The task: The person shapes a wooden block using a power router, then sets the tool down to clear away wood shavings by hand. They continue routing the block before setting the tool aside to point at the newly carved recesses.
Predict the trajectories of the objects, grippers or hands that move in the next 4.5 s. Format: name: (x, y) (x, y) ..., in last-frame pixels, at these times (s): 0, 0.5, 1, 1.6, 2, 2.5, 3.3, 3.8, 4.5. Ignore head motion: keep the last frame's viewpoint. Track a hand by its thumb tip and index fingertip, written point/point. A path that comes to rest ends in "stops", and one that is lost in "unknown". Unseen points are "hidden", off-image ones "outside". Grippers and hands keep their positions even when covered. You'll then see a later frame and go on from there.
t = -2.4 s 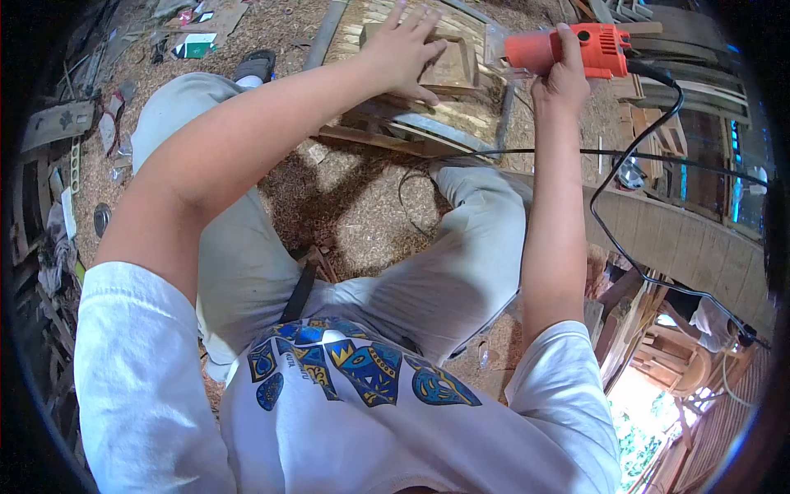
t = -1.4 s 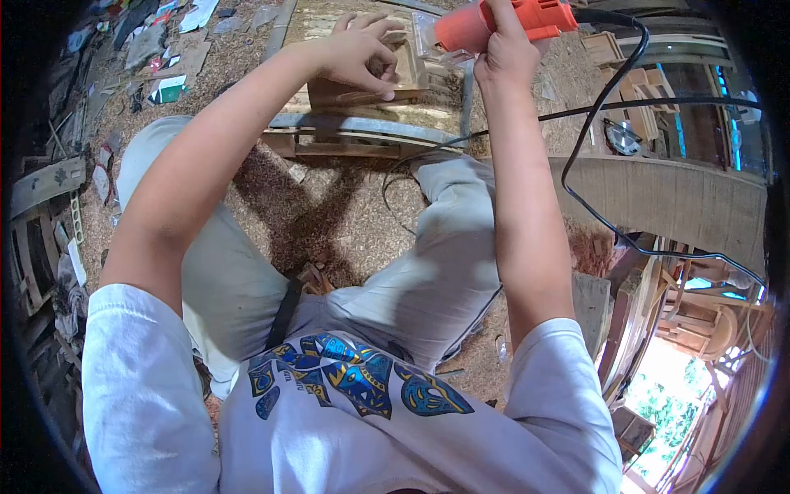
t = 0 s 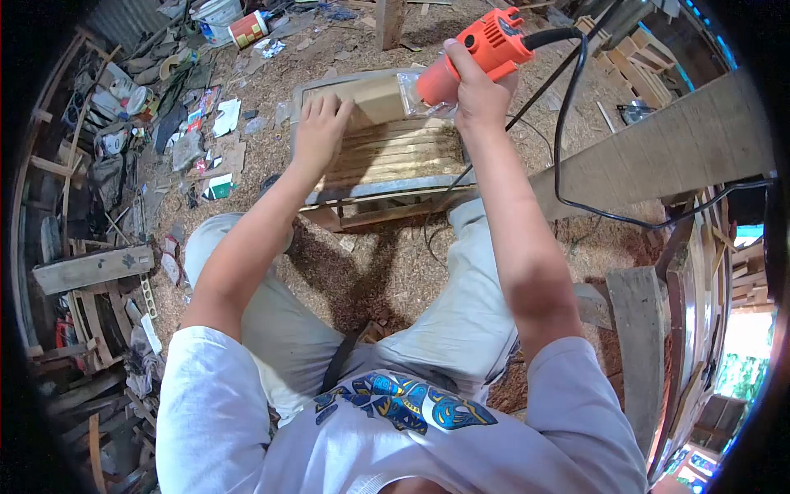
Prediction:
orange power router: (472, 58) (480, 58) (476, 58) (488, 60) (490, 60) (474, 57) (469, 54) (462, 51) (417, 46)
carved wooden block: (360, 104) (364, 105) (361, 107) (356, 127) (358, 127) (362, 133) (363, 133) (365, 131) (356, 136)
left hand: (339, 122)/(349, 101) (338, 127)/(351, 105) (340, 132)/(352, 110) (336, 123)/(326, 129) (373, 142)/(355, 108) (385, 142)/(373, 109) (399, 135)/(365, 118) (393, 157)/(377, 124) (325, 110)/(326, 104)
right hand: (452, 44)/(474, 41) (454, 44)/(482, 39) (449, 47)/(482, 40) (460, 47)/(492, 40) (471, 43)/(501, 40) (454, 43)/(485, 36) (448, 40)/(477, 33) (440, 36)/(470, 29) (403, 28)/(425, 22)

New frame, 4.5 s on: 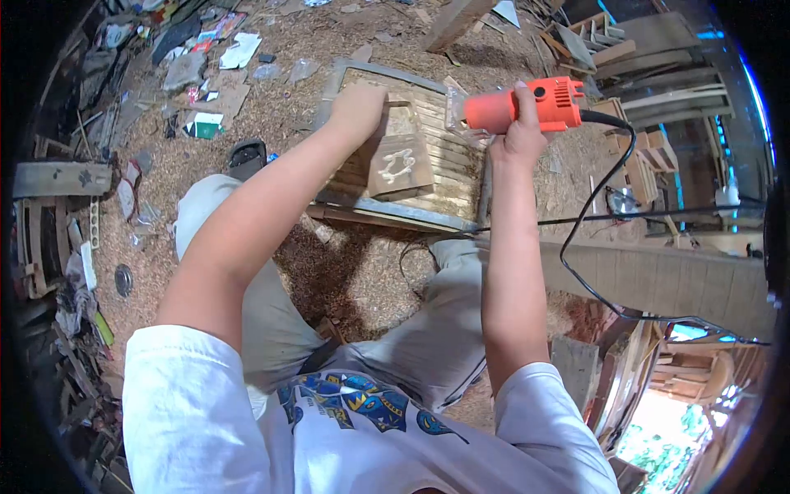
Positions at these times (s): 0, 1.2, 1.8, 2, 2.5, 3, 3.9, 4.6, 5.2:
orange power router: (518, 107) (443, 88) (440, 90) (437, 88) (437, 88) (437, 88) (439, 90) stops
carved wooden block: (399, 148) (418, 157) stops
left hand: (376, 105)/(378, 98) (410, 162)/(359, 106) (409, 166)/(355, 103) unknown
right hand: (519, 85)/(537, 89) (427, 75)/(453, 67) (427, 74)/(449, 67) (418, 77)/(458, 61) (417, 78)/(452, 62) (421, 77)/(445, 67) (423, 78)/(449, 67) (422, 82)/(451, 68) (424, 85)/(450, 72)

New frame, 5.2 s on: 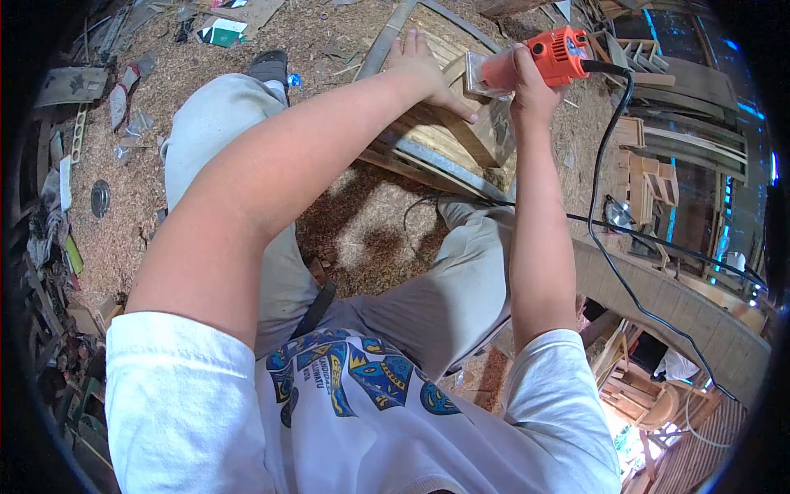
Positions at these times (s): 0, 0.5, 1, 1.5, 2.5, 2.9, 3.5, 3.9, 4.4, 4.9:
orange power router: (528, 64) (554, 70) (582, 89) (526, 56) (525, 59) (528, 60) (531, 61) stops
right hand: (515, 49)/(540, 46) (557, 51)/(570, 51) (590, 70)/(594, 71) (517, 35)/(540, 36) (512, 40)/(541, 39) (518, 45)/(547, 43) stops

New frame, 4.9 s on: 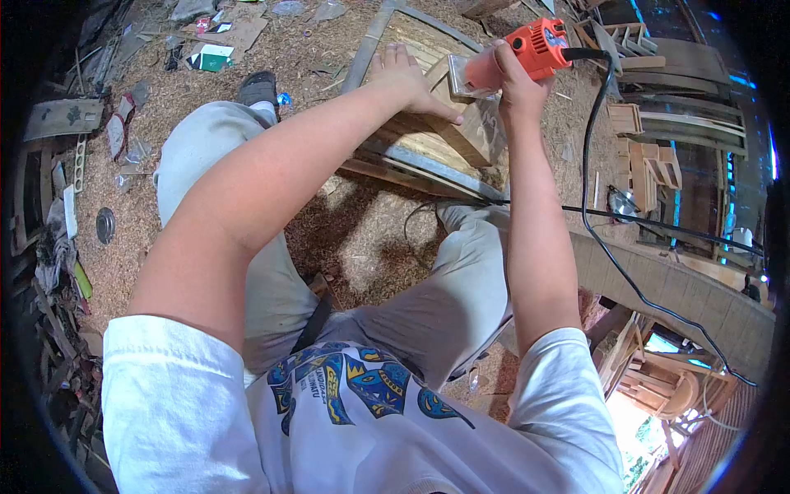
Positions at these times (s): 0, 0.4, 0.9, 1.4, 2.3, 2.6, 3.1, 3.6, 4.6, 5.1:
orange power router: (511, 59) (557, 73) (527, 67) (579, 88) (504, 66) (502, 64) (503, 57) (503, 53) (510, 64) (511, 66)
right hand: (494, 43)/(523, 41) (565, 53)/(574, 53) (518, 49)/(540, 47) (585, 69)/(593, 67) (492, 51)/(520, 44) (492, 48)/(521, 41) (496, 39)/(514, 36) (496, 36)/(520, 32) (497, 49)/(517, 47) (498, 52)/(520, 49)

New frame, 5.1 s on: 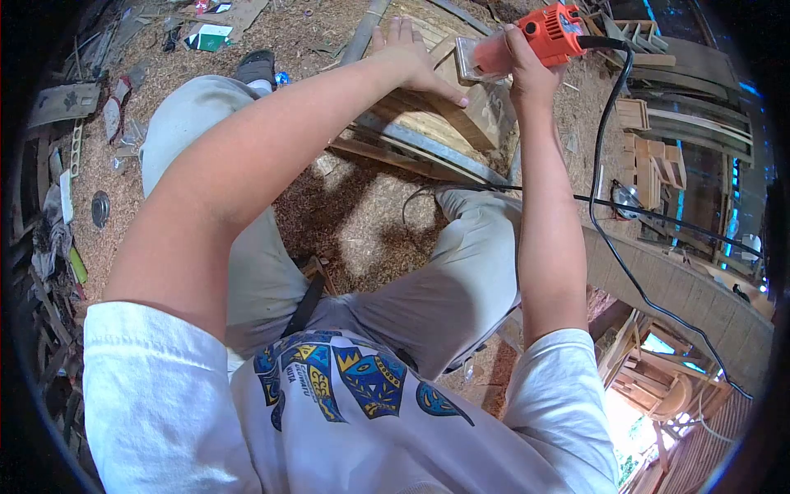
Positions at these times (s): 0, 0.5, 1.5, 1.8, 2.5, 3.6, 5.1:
orange power router: (520, 44) (521, 47) (542, 51) (518, 35) (504, 30) (512, 33) (521, 42)
right hand: (506, 29)/(529, 28) (508, 32)/(528, 31) (542, 32)/(556, 30) (502, 16)/(530, 12) (491, 10)/(529, 7) (495, 15)/(533, 11) (508, 26)/(530, 24)

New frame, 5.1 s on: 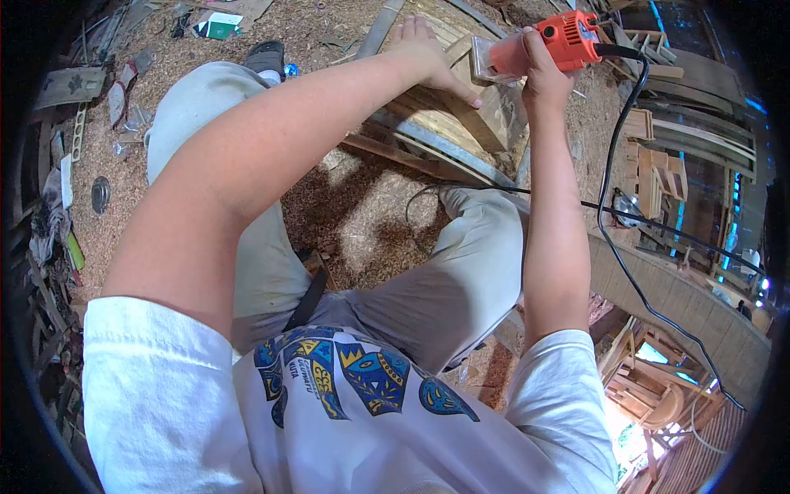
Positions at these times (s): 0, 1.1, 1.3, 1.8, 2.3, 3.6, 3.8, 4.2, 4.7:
orange power router: (538, 48) (592, 73) (581, 75) (533, 46) (529, 41) (538, 54) (539, 55) stops
right hand: (526, 31)/(548, 31) (601, 54)/(604, 52) (595, 57)/(596, 55) (523, 27)/(546, 24) (525, 24)/(543, 23) (528, 35)/(548, 36) (531, 39)/(547, 35) (532, 40)/(551, 40) (534, 41)/(549, 43)

